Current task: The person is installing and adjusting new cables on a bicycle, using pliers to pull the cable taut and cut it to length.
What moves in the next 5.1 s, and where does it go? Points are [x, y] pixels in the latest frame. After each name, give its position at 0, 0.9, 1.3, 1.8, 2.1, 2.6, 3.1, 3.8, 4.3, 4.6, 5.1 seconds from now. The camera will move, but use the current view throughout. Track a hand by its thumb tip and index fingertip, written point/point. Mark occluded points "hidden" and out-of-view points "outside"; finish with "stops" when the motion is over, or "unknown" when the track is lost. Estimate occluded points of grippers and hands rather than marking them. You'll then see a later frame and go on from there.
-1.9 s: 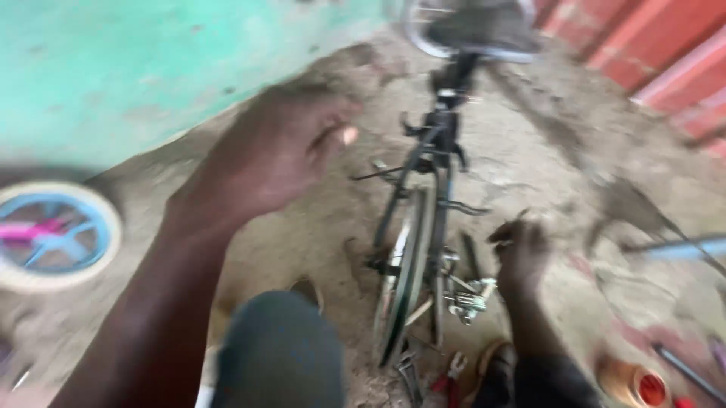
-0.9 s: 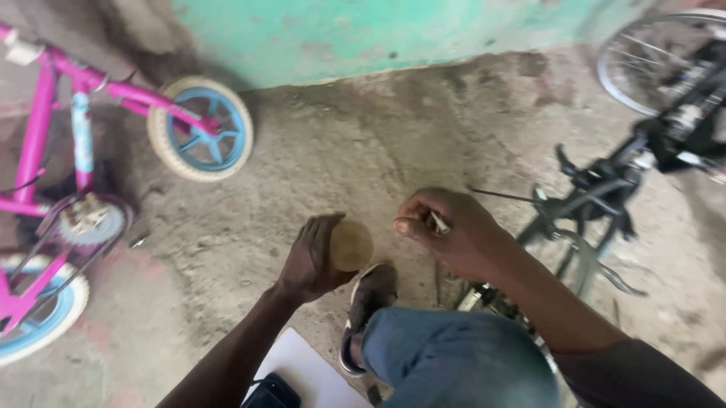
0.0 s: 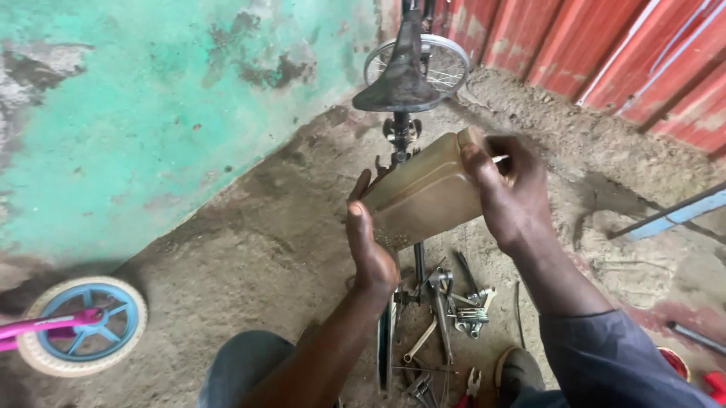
translucent brownish plastic jar: [422, 195] [424, 222] [412, 206] [422, 209] [371, 202] [229, 301] outside hidden hidden hidden hidden
round brownish jar lid: [476, 161] [480, 144] [450, 179] [464, 204] [402, 196] [233, 297] hidden hidden hidden hidden hidden
left hand: [358, 200]/[365, 168] [380, 203]/[407, 215] [372, 195]/[391, 207] [401, 223]/[405, 185] [363, 242]/[358, 173] [252, 306]/[228, 278] outside [396, 233]/[401, 217] unknown
right hand: [467, 146]/[472, 144] [515, 149]/[460, 107] [444, 186]/[432, 156] [456, 170]/[426, 187] [390, 170]/[401, 165] [230, 297]/[237, 292] [282, 269]/[286, 271] [492, 228]/[490, 228] [431, 286]/[437, 280] [448, 284]/[461, 281] [443, 325]/[457, 328]

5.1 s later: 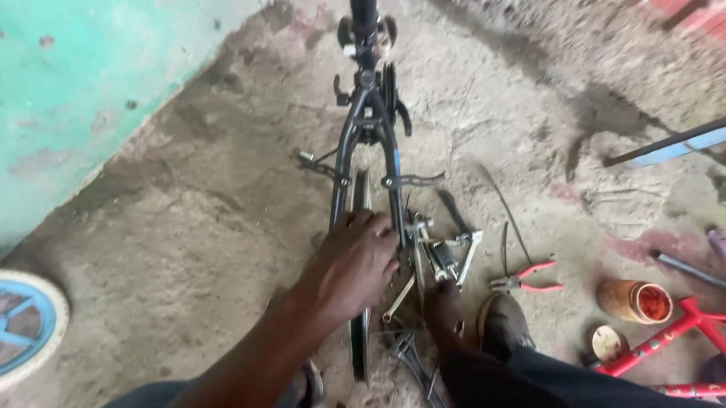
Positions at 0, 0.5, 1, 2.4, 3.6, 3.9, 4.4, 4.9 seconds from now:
pliers with dark red handles: [448, 354] [448, 354] [448, 354] [452, 308] [445, 297] [442, 263] [441, 228] [501, 220]
left hand: [396, 267]/[389, 252] [402, 241]/[393, 239] [402, 250]/[392, 244] [399, 244]/[393, 230] [411, 227]/[401, 221] [416, 229]/[403, 225] [413, 223]/[411, 225] [430, 219]/[425, 223]
right hand: [417, 279]/[432, 280] [418, 304]/[432, 305] [401, 320]/[413, 318] [443, 301]/[446, 299] [429, 319]/[437, 317] [429, 268]/[440, 271] [424, 231]/[431, 232] [477, 225]/[474, 233]

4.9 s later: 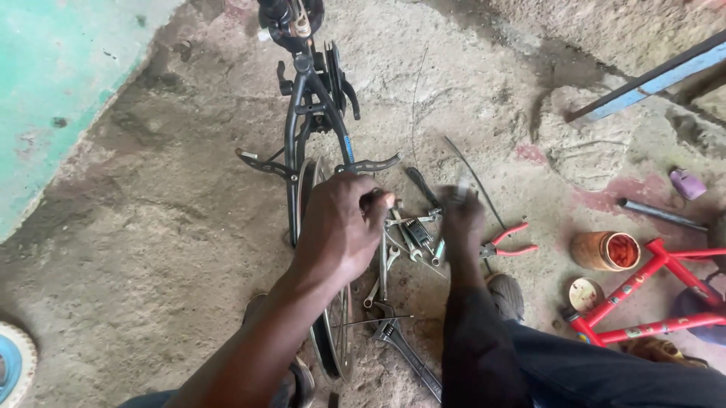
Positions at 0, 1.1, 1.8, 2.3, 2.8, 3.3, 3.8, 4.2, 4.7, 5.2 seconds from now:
pliers with orange-red handles: [497, 247] [440, 239] [339, 196] [288, 201] [343, 168] [345, 188] [368, 179] [363, 199] [269, 138] [251, 121]
pliers with dark red handles: [462, 193] [507, 177] [404, 124] [483, 70] [487, 76] [482, 76] [489, 73] [473, 82] [391, 160] [383, 146]
thin wire cable with black end sleeve: hidden hidden hidden [393, 69] [403, 84] [406, 81] [414, 73] [401, 83] hidden hidden
left hand: [383, 204]/[380, 208] [344, 136]/[354, 126] [314, 132]/[348, 154] [296, 155]/[320, 161] [365, 198]/[362, 186] [373, 200]/[391, 200] [387, 214]/[394, 197] [373, 229]/[390, 238] [292, 161]/[323, 186] [267, 122]/[297, 185]
right hand: [445, 199]/[443, 207] [435, 217]/[464, 213] [381, 154]/[382, 158] [441, 93]/[436, 122] [435, 100]/[474, 147] [436, 97]/[503, 140] [447, 94]/[498, 141] [431, 94]/[506, 137] [380, 212]/[385, 194] [366, 185]/[390, 190]

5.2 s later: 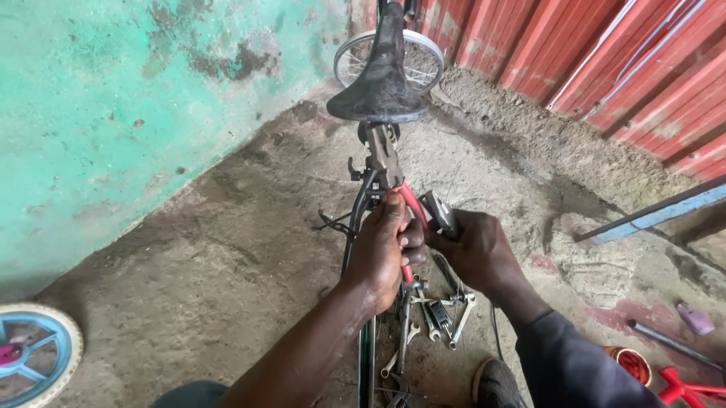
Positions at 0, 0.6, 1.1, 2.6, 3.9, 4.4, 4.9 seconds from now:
pliers with orange-red handles: [396, 188] [387, 198] [432, 231] [440, 246] stops
pliers with dark red handles: [442, 219] [459, 201] [496, 194] [491, 202] [488, 208] [495, 207] [487, 203]
thin wire cable with black end sleeve: hidden [440, 194] [473, 190] [472, 200] [457, 206] [456, 196] [456, 198]
left hand: [394, 191]/[402, 225] [404, 255]/[418, 253] [431, 276]/[426, 272] [427, 292]/[435, 269] [434, 277]/[429, 268] [441, 271]/[427, 264] [442, 270]/[453, 269]
right hand: [427, 242]/[441, 249] [458, 222]/[467, 209] [481, 211]/[499, 230] [479, 222]/[519, 239] [470, 220]/[487, 234] [471, 208]/[480, 212] [462, 214]/[480, 219]

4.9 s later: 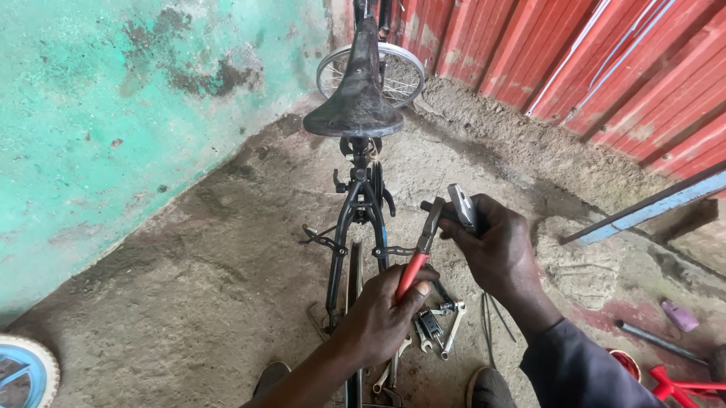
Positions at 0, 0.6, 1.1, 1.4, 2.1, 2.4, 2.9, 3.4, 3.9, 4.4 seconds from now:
pliers with orange-red handles: [420, 254] [417, 251] [400, 238] [391, 228] [386, 212] [397, 219] [401, 220] stops
pliers with dark red handles: [465, 212] [473, 214] [498, 192] [598, 188] [436, 232] [435, 228] stops
thin wire cable with black end sleeve: [434, 207] [440, 208] [422, 202] [410, 194] [406, 175] [416, 180] [422, 183] stops
left hand: [423, 281]/[435, 279] [419, 281]/[429, 268] [404, 270]/[385, 252] [397, 252]/[396, 261] [399, 226]/[393, 238] [410, 233]/[398, 236] [413, 237]/[400, 235] stops
right hand: [441, 223]/[459, 228] [449, 219]/[450, 218] [471, 202]/[481, 197] [581, 179]/[594, 184] [443, 258]/[426, 263] [441, 253]/[420, 254] [442, 244]/[434, 269] stops

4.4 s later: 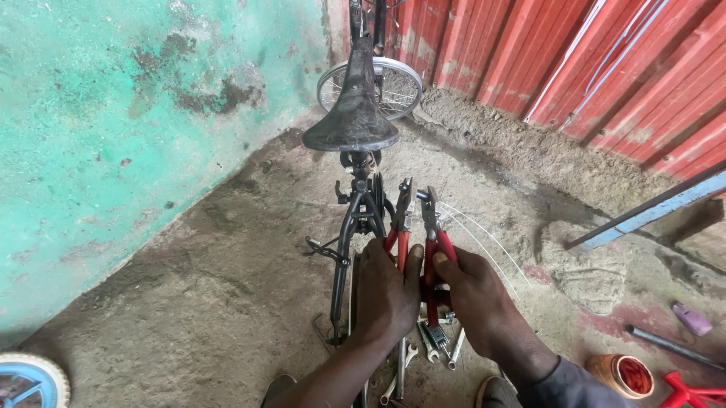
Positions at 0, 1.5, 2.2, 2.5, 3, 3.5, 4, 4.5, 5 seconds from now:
pliers with orange-red handles: [400, 230] [408, 257] [387, 228] [383, 228] [389, 230] [394, 234] [411, 243] [396, 239] [406, 242]
pliers with dark red handles: [434, 235] [477, 233] [429, 236] [442, 245] [445, 244] [451, 239] [452, 246] [438, 241] [450, 242]
thin wire cable with black end sleeve: [419, 193] [436, 214] [418, 185] [413, 186] [423, 195] [429, 199] [430, 201] [417, 197] [432, 198]
left hand: [415, 247]/[396, 244] [399, 257]/[421, 300] [393, 248]/[392, 244] [392, 246]/[384, 239] [396, 251]/[372, 232] [401, 255]/[378, 231] [419, 259]/[419, 274] [405, 253]/[406, 267] [416, 259]/[411, 259]
right hand: [436, 253]/[431, 280] [485, 245]/[473, 213] [431, 268]/[412, 241] [445, 271]/[424, 265] [453, 263]/[427, 262] [464, 255]/[445, 265] [442, 262]/[439, 281] [433, 259]/[422, 264] [444, 253]/[439, 280]

